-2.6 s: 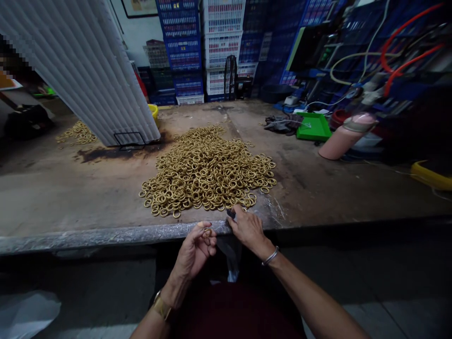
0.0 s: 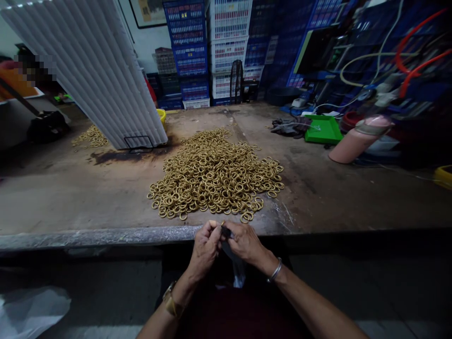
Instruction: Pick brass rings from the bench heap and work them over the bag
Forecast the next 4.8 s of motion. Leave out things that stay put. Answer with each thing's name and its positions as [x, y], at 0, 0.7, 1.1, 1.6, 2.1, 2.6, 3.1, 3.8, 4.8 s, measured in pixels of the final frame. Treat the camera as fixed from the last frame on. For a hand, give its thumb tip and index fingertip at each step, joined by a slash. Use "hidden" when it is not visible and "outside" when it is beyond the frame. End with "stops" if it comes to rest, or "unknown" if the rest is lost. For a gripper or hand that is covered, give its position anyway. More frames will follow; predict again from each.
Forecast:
small dark nippers: [226, 232] [248, 194] [243, 183] [254, 186] [243, 197] [237, 205] [226, 215] [219, 221] [190, 213]
brass ring: hidden hidden hidden hidden [229, 206] [225, 211] [220, 212] [212, 217] hidden
left hand: [222, 226]/[223, 234] [221, 227]/[224, 234] [215, 223]/[219, 226] [223, 211]/[223, 215] [228, 213]/[232, 206] [223, 209]/[224, 217] [217, 209]/[217, 216] [213, 216]/[213, 225] [170, 223]/[174, 227]
right hand: [229, 236]/[224, 237] [247, 197]/[245, 195] [242, 186]/[243, 186] [247, 185]/[246, 189] [232, 202]/[231, 201] [225, 206]/[227, 209] [227, 216]/[224, 219] [223, 222]/[220, 225] [192, 215]/[190, 216]

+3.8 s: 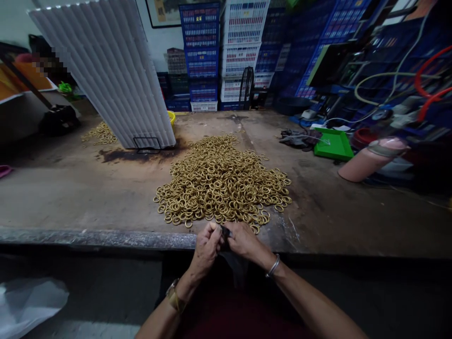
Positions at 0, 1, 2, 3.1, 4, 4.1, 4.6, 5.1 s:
small dark nippers: [225, 232] [196, 220] [215, 220] [214, 231] [213, 222] [213, 222] [215, 226] [223, 224]
bunch of brass rings: hidden [175, 249] hidden hidden [190, 241] [191, 241] hidden hidden
left hand: [221, 228]/[220, 237] [178, 231]/[180, 235] [205, 227]/[208, 229] [209, 230]/[208, 237] [190, 226]/[193, 229] [192, 226]/[194, 230] [209, 228]/[210, 234] [214, 232]/[216, 237]
right hand: [229, 234]/[225, 236] [198, 223]/[196, 224] [206, 220]/[211, 229] [217, 234]/[213, 237] [215, 227]/[215, 223] [216, 228]/[215, 223] [218, 230]/[215, 226] [214, 225]/[217, 234]

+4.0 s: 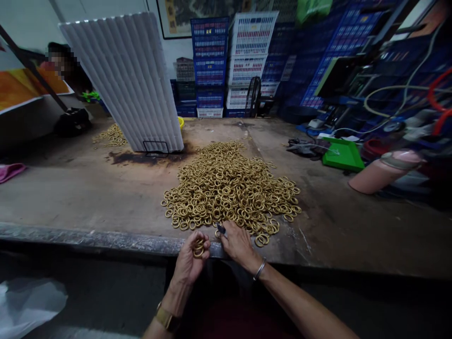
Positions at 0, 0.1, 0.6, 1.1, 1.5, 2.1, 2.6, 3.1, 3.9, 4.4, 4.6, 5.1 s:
small dark nippers: [221, 229] [221, 229] [224, 234] [232, 232] [238, 239] [228, 254] [218, 230] [226, 239] [245, 251] [250, 250] [237, 258] [259, 242]
brass ring: [218, 234] [219, 236] [219, 238] [222, 238] [224, 247] [225, 250] hidden hidden hidden hidden hidden hidden
brass ring: hidden hidden hidden hidden hidden hidden hidden [222, 237] [231, 253] [237, 254] [236, 255] hidden
bunch of brass rings: [198, 248] [200, 248] hidden hidden hidden hidden [210, 287] [209, 272] hidden hidden hidden [231, 278]
left hand: [200, 232]/[202, 236] [202, 232]/[202, 236] [219, 235]/[219, 241] [224, 240]/[225, 246] [224, 246]/[224, 253] [227, 253]/[225, 262] [213, 261]/[216, 268] [213, 249]/[214, 255] [236, 257]/[236, 261] [236, 255]/[235, 262] stops
right hand: [223, 234]/[222, 230] [224, 235]/[222, 231] [226, 238]/[223, 234] [224, 233]/[226, 242] [227, 238]/[228, 246] [232, 256]/[228, 257] [222, 235]/[219, 229] [231, 246]/[224, 241] [234, 247]/[235, 255] [241, 248]/[238, 256] [240, 262]/[237, 264] [258, 245]/[254, 240]

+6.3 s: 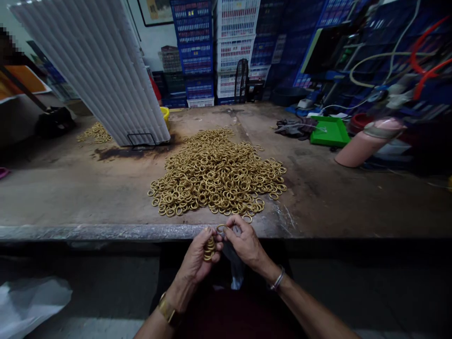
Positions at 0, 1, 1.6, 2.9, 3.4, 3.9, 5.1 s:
small dark nippers: [237, 229] [231, 230] [232, 232] [245, 212] [244, 211] [251, 212] [233, 224]
brass ring: hidden hidden hidden hidden hidden [242, 213] [219, 231]
left hand: [212, 229]/[216, 232] [217, 232]/[219, 240] [214, 234]/[215, 242] [234, 265]/[238, 259] unknown
right hand: [226, 228]/[228, 230] [220, 229]/[224, 234] [222, 231]/[222, 238] [245, 216]/[244, 204] [243, 215]/[244, 209] [242, 210]/[242, 212] [222, 224]/[223, 232]

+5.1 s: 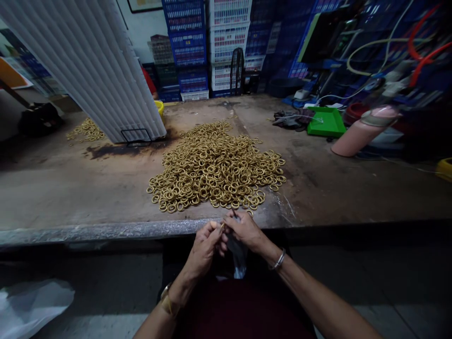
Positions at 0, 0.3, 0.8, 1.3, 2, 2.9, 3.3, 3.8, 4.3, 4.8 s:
small dark nippers: [236, 218] [228, 227] [227, 226] [249, 211] [238, 221] [227, 230] [250, 202] [248, 203] [244, 204] [240, 211]
brass ring: [222, 225] [221, 226] [221, 229] [219, 230] hidden hidden [217, 247] [217, 245] hidden hidden
brass ring: hidden hidden hidden hidden [225, 225] [224, 224] [223, 229] [219, 234] hidden hidden
left hand: [222, 227]/[224, 233] [220, 225]/[223, 233] [221, 231]/[222, 238] [217, 227]/[220, 224] [226, 227]/[227, 232] [225, 226]/[225, 236] [223, 227]/[226, 233] [222, 227]/[223, 231] [232, 226]/[234, 217] [228, 222]/[230, 231]
right hand: [225, 218]/[226, 225] [228, 230]/[225, 234] [234, 230]/[228, 228] [248, 216]/[250, 211] [227, 221]/[230, 225] [232, 233]/[226, 233] [248, 208]/[245, 199] [248, 205]/[244, 202] [234, 213]/[233, 211] [228, 216]/[232, 220]

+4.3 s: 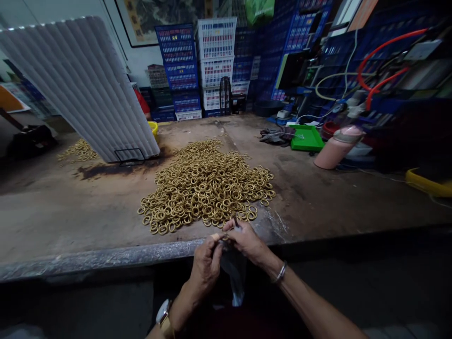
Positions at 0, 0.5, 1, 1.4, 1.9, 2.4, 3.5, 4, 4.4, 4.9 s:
small dark nippers: [236, 222] [232, 230] [224, 243] [225, 234] [221, 219] [227, 232] [226, 235] [217, 246] [215, 238] [205, 215]
brass ring: [223, 236] [220, 242] [218, 242] [218, 249] [210, 251] hidden hidden hidden hidden hidden
brass ring: hidden hidden hidden hidden hidden [215, 230] [214, 240] [211, 241] [208, 249] [201, 251]
left hand: [224, 246]/[226, 236] [220, 243]/[222, 252] [216, 242]/[218, 251] [216, 248]/[218, 256] [207, 244]/[213, 243] [209, 234]/[209, 229] [211, 240]/[211, 247] [209, 241]/[211, 249] [207, 249]/[207, 258] [200, 246]/[204, 245]
right hand: [226, 232]/[225, 230] [220, 236]/[224, 240] [223, 245]/[222, 249] [228, 241]/[223, 238] [221, 223]/[219, 219] [218, 232]/[218, 237] [218, 236]/[217, 242] [220, 250]/[216, 252] [219, 244]/[214, 243] [207, 219]/[208, 213]

